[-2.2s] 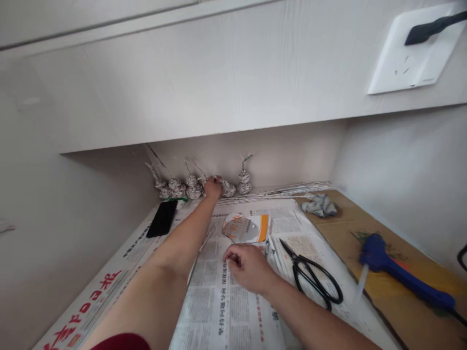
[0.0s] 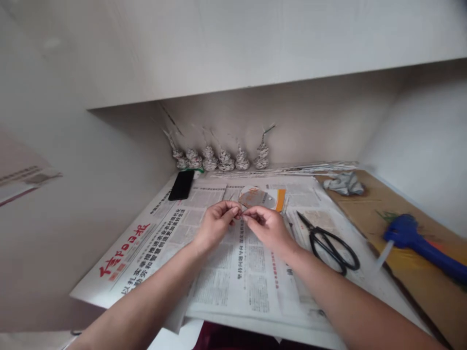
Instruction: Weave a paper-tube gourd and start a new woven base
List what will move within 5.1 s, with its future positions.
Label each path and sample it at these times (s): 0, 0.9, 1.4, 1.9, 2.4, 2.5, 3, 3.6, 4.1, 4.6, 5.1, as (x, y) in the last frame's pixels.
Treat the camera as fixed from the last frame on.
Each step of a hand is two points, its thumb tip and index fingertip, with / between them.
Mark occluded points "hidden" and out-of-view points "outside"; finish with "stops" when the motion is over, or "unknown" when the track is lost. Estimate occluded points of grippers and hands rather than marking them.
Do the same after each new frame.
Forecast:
left hand: (240, 209)/(241, 211) (242, 219)/(249, 213) (244, 222)/(250, 216) (241, 219)/(247, 210) (241, 219)/(246, 209) (241, 219)/(246, 210) (242, 220)/(247, 212) (239, 215)/(245, 210) (245, 222)/(243, 221) (242, 216)/(235, 219) (244, 224)/(239, 223)
right hand: (245, 216)/(242, 216) (250, 217)/(251, 219) (251, 219)/(254, 220) (248, 214)/(252, 218) (247, 213)/(247, 217) (248, 214)/(248, 216) (248, 217)/(251, 217) (244, 216)/(249, 220) (240, 224)/(244, 225) (244, 217)/(241, 215) (245, 222)/(245, 226)

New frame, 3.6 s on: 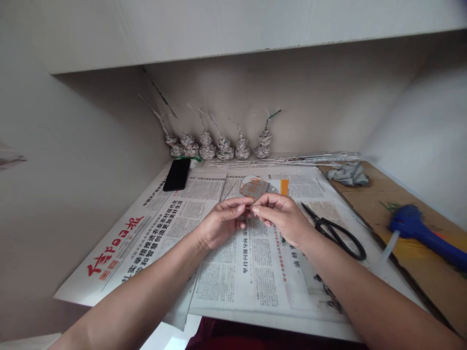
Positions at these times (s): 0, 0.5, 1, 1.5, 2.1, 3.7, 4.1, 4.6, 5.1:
left hand: (247, 208)/(252, 201) (253, 215)/(250, 214) (249, 209)/(241, 211) (251, 217)/(245, 216) (253, 212)/(244, 212) unknown
right hand: (252, 208)/(257, 212) (248, 217)/(252, 218) (252, 209)/(247, 207) (251, 214)/(251, 218) (249, 212)/(253, 217) (282, 188)/(280, 185) (274, 202)/(269, 196) (255, 251)/(250, 248) (252, 267)/(251, 256)

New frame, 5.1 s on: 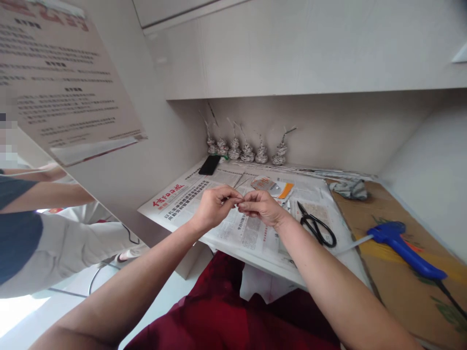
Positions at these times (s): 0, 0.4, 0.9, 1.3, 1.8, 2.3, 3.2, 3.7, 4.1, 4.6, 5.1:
left hand: (239, 197)/(242, 201) (238, 199)/(239, 199) (235, 204)/(235, 206) (237, 201)/(237, 204) (236, 202)/(233, 204) (237, 203)/(234, 211) (238, 203)/(234, 209) (237, 200)/(234, 207) (234, 202)/(233, 203) (236, 204)/(231, 205) (239, 200)/(234, 201)

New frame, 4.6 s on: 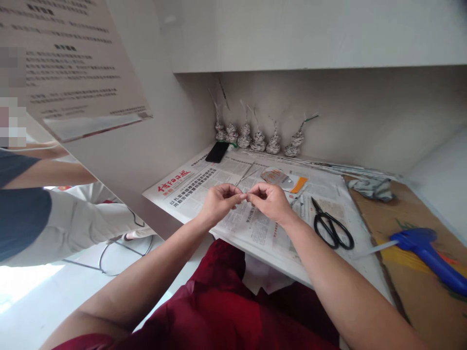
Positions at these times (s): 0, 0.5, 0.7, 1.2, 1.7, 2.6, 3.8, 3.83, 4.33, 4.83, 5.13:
blue hot glue gun: (428, 257) (428, 257) (428, 257) (428, 257) (428, 257) (428, 257) (428, 257) (428, 257) (429, 255) (400, 229) hidden
left hand: (248, 196)/(242, 197) (252, 193)/(246, 193) (253, 193)/(247, 194) (251, 195)/(246, 198) (246, 194)/(247, 196) (229, 185)/(229, 188) (245, 181)/(240, 185) (249, 181)/(244, 184) (269, 173)/(268, 173) (268, 175)/(265, 179) (268, 181)/(272, 181)
right hand: (246, 195)/(247, 197) (247, 192)/(250, 194) (247, 192)/(251, 194) (248, 194)/(252, 197) (247, 194)/(250, 196) (252, 188)/(254, 188) (304, 215)/(307, 220) (315, 220)/(319, 227) (452, 280)/(461, 278) (378, 213)/(385, 223) (327, 182)/(324, 177)

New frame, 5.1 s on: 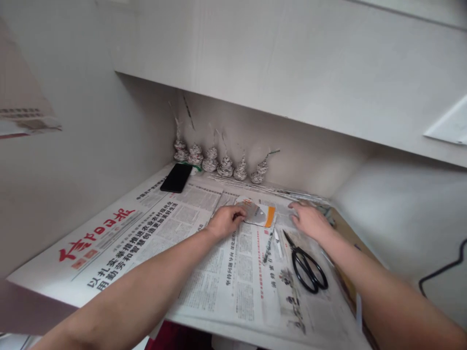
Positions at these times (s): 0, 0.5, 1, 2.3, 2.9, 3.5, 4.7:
bundle of rolled newspaper tubes: (277, 192) (277, 192) (276, 192) (276, 191) (274, 191) (270, 190) (285, 184)
right hand: (294, 214)/(290, 208) (290, 198)/(288, 197) (299, 194)/(294, 191) (281, 191)/(278, 190) (243, 187)/(242, 184) (209, 183)/(210, 177) (261, 174)/(255, 172)

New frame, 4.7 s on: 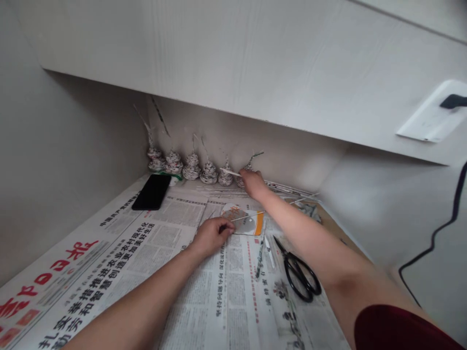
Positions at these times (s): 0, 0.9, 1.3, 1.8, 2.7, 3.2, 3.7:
bundle of rolled newspaper tubes: (271, 187) (233, 200) (240, 220) (225, 232) (227, 239) (216, 221) (231, 229)
single rolled newspaper tube: hidden hidden (292, 208) (292, 208) (251, 185) (240, 230) hidden
left hand: (232, 229)/(234, 231) (228, 215)/(228, 211) (208, 200)/(223, 204) (227, 212)/(234, 220) (225, 209)/(240, 217) (208, 199)/(217, 208) (200, 199)/(210, 207)
right hand: (246, 179)/(240, 177) (228, 203)/(225, 201) (242, 224)/(233, 219) (253, 272)/(245, 257) (266, 195)/(264, 194) (247, 235)/(243, 229) (334, 270)/(320, 262)

